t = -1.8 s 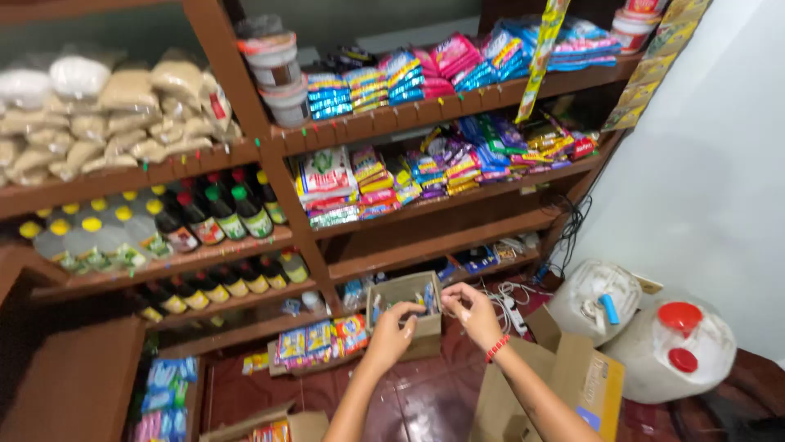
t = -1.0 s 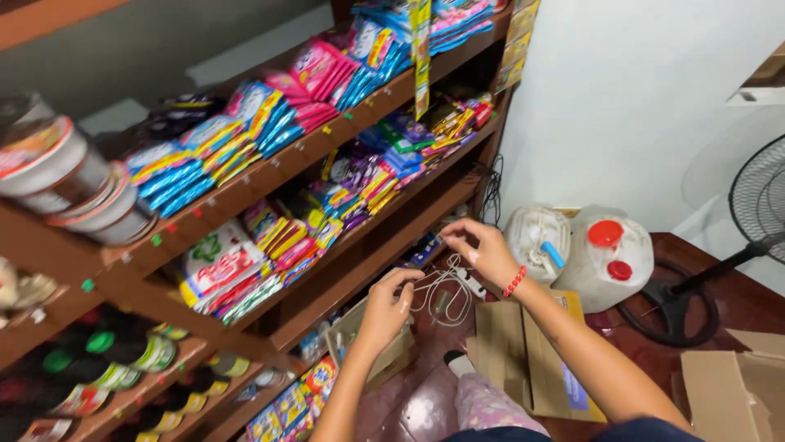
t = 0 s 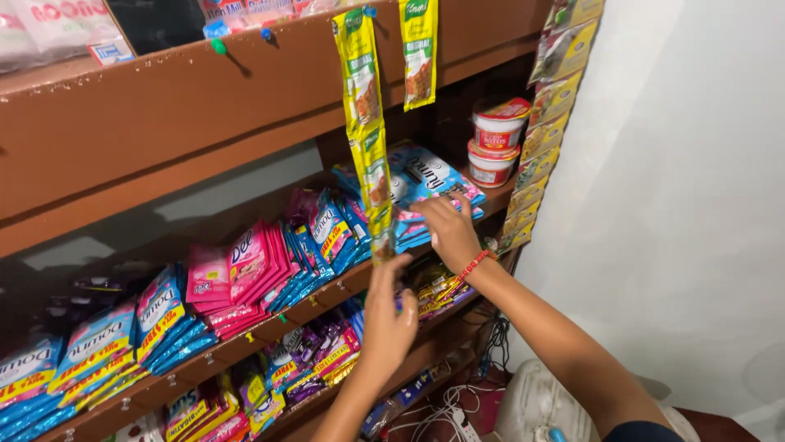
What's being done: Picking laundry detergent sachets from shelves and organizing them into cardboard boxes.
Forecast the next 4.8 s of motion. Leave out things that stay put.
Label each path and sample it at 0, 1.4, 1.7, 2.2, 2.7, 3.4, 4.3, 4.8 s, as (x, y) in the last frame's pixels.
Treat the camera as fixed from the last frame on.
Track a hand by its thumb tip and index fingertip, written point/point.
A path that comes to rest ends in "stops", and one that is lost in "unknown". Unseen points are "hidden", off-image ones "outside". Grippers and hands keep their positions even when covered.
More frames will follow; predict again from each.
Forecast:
blue Downy sachet bundle: (423, 187) (467, 269) (468, 316) outside outside hidden hidden hidden
left hand: (408, 294)/(403, 254) (449, 307)/(448, 293) (455, 371)/(443, 327) outside/(320, 441) outside unknown
right hand: (430, 221)/(414, 208) (514, 266)/(507, 242) (496, 340)/(467, 314) (348, 433)/(329, 432) outside unknown

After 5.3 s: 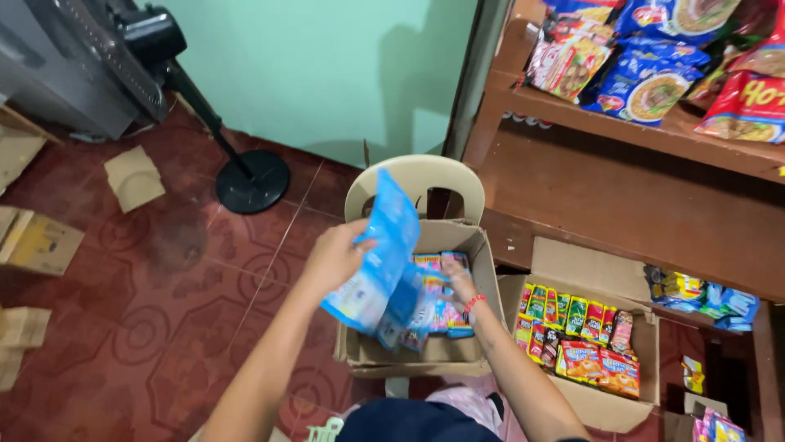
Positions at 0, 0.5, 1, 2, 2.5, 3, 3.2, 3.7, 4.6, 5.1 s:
blue Downy sachet bundle: (386, 270) (419, 276) (430, 264) (446, 259) (410, 283) (400, 274) (392, 270) (392, 242) (355, 230) (362, 236)
left hand: (373, 244)/(377, 226) (450, 258)/(454, 241) (359, 251)/(363, 242) (392, 238)/(407, 245) (398, 244)/(397, 237) (390, 256)/(400, 238) (379, 243)/(391, 224) (368, 206)/(386, 187) (335, 180)/(341, 166) (300, 181)/(300, 172)
right hand: (443, 267)/(440, 258) (446, 268)/(434, 263) (461, 282)/(446, 274) (456, 305)/(444, 292) (462, 330)/(454, 318) (429, 216)/(424, 203) (425, 204)/(428, 209) (428, 178)/(436, 175) (417, 234)/(413, 235) (419, 242)/(423, 246)

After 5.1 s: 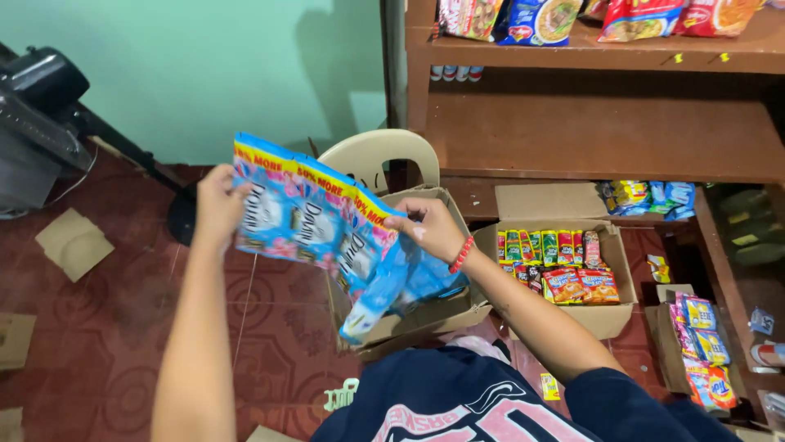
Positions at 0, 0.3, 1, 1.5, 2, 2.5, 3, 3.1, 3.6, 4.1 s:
blue Downy sachet bundle: (329, 227) (370, 246) (397, 251) (364, 254) (339, 242) (330, 238) (360, 234) (374, 232) (400, 223) (398, 191)
left hand: (253, 183)/(251, 173) (326, 195)/(313, 172) (378, 227)/(384, 208) (351, 218)/(357, 213) (342, 201)/(338, 202) (319, 194)/(312, 197) (290, 265)/(288, 267) (303, 290)/(307, 277) (402, 302)/(375, 246) (408, 213)/(376, 189)
right hand: (387, 222)/(392, 226) (378, 226)/(385, 234) (393, 200)/(403, 213) (429, 237)/(430, 213) (398, 249)/(400, 224) (407, 243)/(406, 232) (425, 190)/(417, 183) (428, 179)/(419, 173) (415, 177)/(411, 166) (398, 186)/(396, 178)

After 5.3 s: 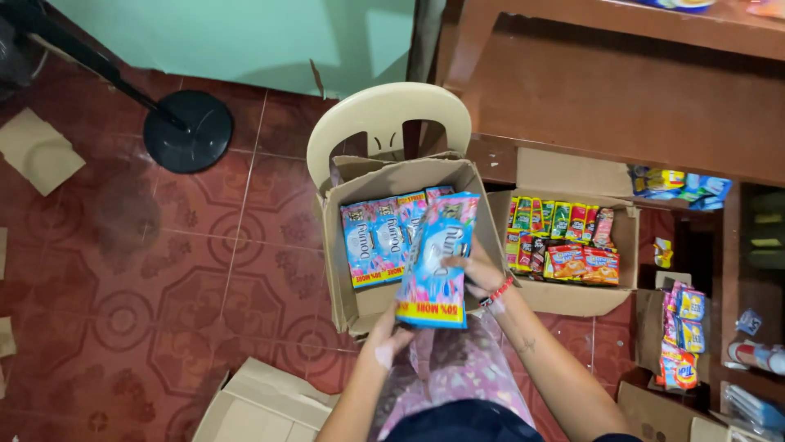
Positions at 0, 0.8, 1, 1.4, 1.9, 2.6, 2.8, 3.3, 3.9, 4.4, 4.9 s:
blue Downy sachet bundle: (438, 260) (394, 273) (383, 256) (380, 244) (378, 238) (387, 241) (402, 230) (402, 230) hidden hidden hidden
left hand: (393, 300)/(407, 298) (355, 264)/(352, 256) (343, 253)/(328, 242) (339, 275)/(339, 251) (341, 254)/(341, 223) (351, 283)/(347, 266) (378, 302)/(377, 288) (590, 250)/(597, 254) outside outside outside
right hand: (443, 263)/(445, 227) (430, 266)/(442, 222) (419, 250)/(435, 210) (416, 266)/(408, 231) (419, 259)/(405, 222) (422, 271)/(412, 242) (438, 275)/(434, 256) (616, 286)/(615, 288) outside outside outside

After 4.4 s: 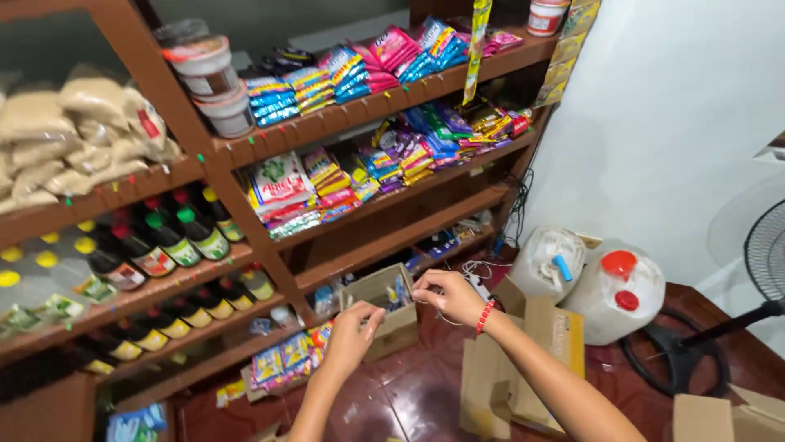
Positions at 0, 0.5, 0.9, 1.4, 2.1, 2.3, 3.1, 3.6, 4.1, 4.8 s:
pink Surf sachet bundle: (500, 43) (500, 43) (500, 43) (500, 43) (500, 43) (505, 41) (503, 46) (528, 81) (493, 37) (449, 77)
pink Downy sachet strip: hidden hidden hidden (490, 47) (490, 47) (490, 47) (490, 47) (490, 47) (479, 45) (463, 42)
left hand: (381, 313)/(378, 318) (362, 260)/(360, 260) (408, 184)/(416, 178) (505, 101)/(514, 85) (504, 82)/(504, 68) (504, 80)/(502, 68) (513, 72)/(512, 64) (537, 67)/(527, 61) (502, 42)/(492, 16) (457, 61)/(441, 57)
right hand: (416, 295)/(422, 295) (394, 244)/(394, 243) (436, 174)/(436, 175) (523, 100)/(521, 96) (535, 49)/(545, 35) (510, 42)/(521, 23) (507, 60)/(522, 43) (541, 97)/(547, 88) (513, 50)/(515, 40) (491, 58)/(489, 50)

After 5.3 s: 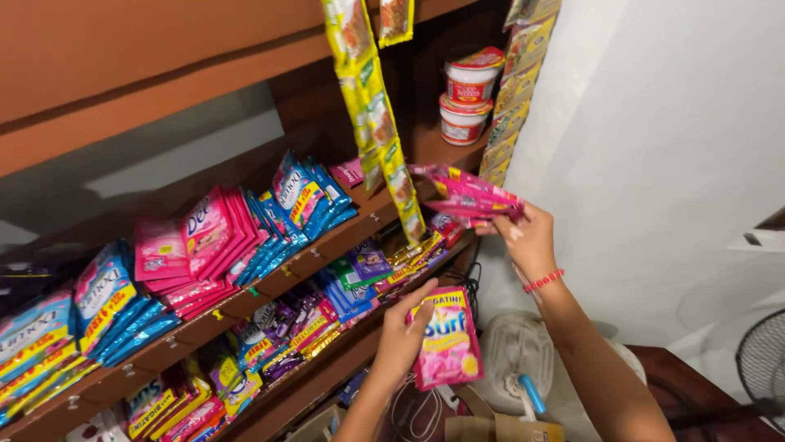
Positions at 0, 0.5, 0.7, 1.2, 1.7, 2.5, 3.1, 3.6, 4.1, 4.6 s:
pink Surf sachet bundle: (444, 335) hidden hidden hidden hidden hidden hidden outside hidden hidden
pink Downy sachet strip: (472, 196) (468, 298) (445, 360) outside outside hidden hidden hidden hidden hidden
pink Del sachet: hidden (450, 317) (418, 368) outside outside hidden hidden hidden hidden hidden
left hand: (433, 304)/(435, 284) (443, 294)/(448, 281) (434, 350)/(434, 335) outside outside unknown
right hand: (496, 212)/(486, 200) (479, 358)/(476, 341) (490, 366)/(477, 352) outside/(308, 431) outside unknown

